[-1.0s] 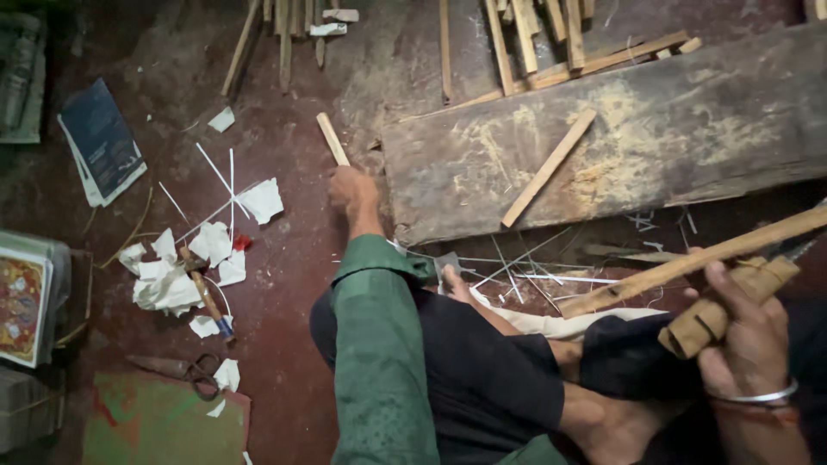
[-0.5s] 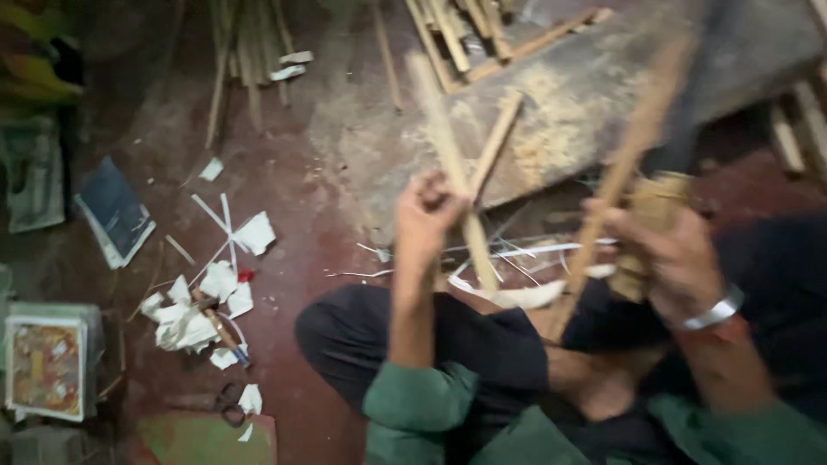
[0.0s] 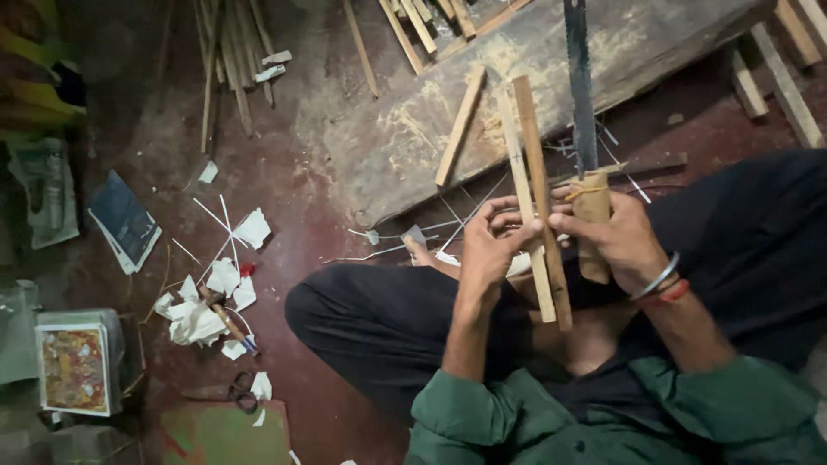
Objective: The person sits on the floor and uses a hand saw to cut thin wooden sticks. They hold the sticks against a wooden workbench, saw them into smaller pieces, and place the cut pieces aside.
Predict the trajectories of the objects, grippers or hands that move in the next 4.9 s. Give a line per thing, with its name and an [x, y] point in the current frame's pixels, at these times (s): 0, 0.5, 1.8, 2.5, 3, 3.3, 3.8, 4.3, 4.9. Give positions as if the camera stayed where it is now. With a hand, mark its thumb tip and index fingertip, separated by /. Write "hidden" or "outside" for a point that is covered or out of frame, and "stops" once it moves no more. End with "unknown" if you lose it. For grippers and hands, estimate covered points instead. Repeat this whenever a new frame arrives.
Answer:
hand saw with wooden handle: [585, 136] [584, 142] [589, 151] [609, 197] [615, 189] [615, 192] [597, 179] [615, 162] [611, 172]
pale wooden stick: [525, 204] [522, 211] [514, 215] [467, 205] [468, 213] [468, 215] [461, 209] [462, 198] [460, 197]
longer brown wooden stick: [543, 203] [537, 214] [522, 200] [468, 189] [470, 198] [470, 200] [461, 195] [461, 183] [459, 181]
left hand: [540, 226]/[525, 201] [536, 231]/[518, 207] [528, 232]/[512, 213] [478, 207]/[463, 199] [475, 211]/[460, 206] [472, 212]/[459, 208] [464, 207]/[451, 203] [458, 192]/[457, 182] [460, 185]/[463, 178]
right hand: [557, 221]/[557, 198] [550, 223]/[550, 202] [551, 231]/[553, 216] [563, 281]/[567, 257] [565, 271]/[571, 252] [558, 272]/[573, 243] [548, 263]/[564, 228] [548, 257]/[567, 225] [553, 262]/[568, 232]

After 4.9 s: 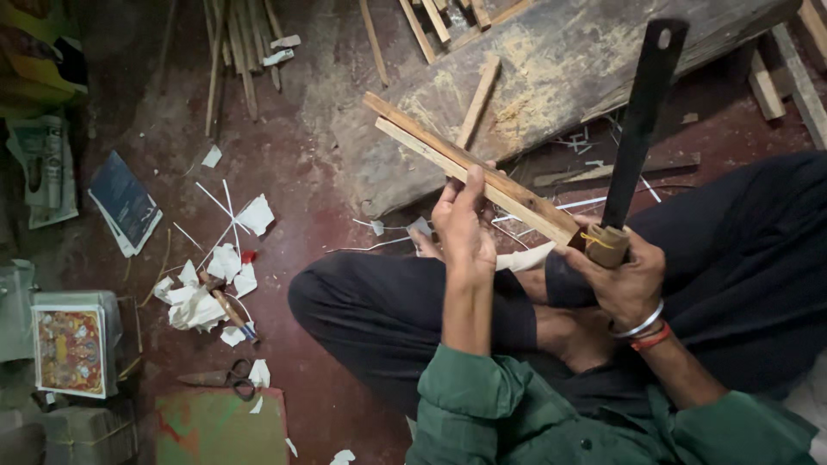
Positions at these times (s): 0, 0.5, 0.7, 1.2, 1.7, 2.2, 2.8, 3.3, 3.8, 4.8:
hand saw with wooden handle: [628, 161] [641, 102] [595, 61] [542, 59] [631, 72] [579, 179] [597, 158] [573, 158] [668, 115] [662, 87]
pale wooden stick: [472, 181] [504, 194] [549, 218] [513, 166] [523, 174] [497, 195] [522, 171] [523, 180] [540, 182] [517, 152]
longer brown wooden stick: [472, 164] [513, 174] [568, 193] [530, 143] [549, 165] [506, 208] [527, 187] [524, 195] [541, 198] [518, 166]
left hand: [473, 168]/[475, 163] [524, 210]/[517, 195] [567, 233]/[559, 210] [568, 183]/[562, 151] [513, 199]/[513, 162] [526, 206]/[530, 203] [446, 193]/[415, 173] [458, 181]/[428, 159] [436, 195]/[414, 175] [423, 164]/[399, 149]
right hand: [562, 251]/[580, 221] [602, 190]/[593, 160] [591, 133]/[550, 122] [545, 147]/[513, 152] [586, 144]/[610, 119] [599, 198]/[577, 150] [647, 193]/[622, 144] [630, 211]/[616, 167] [688, 193]/[685, 172] [647, 150]/[643, 144]

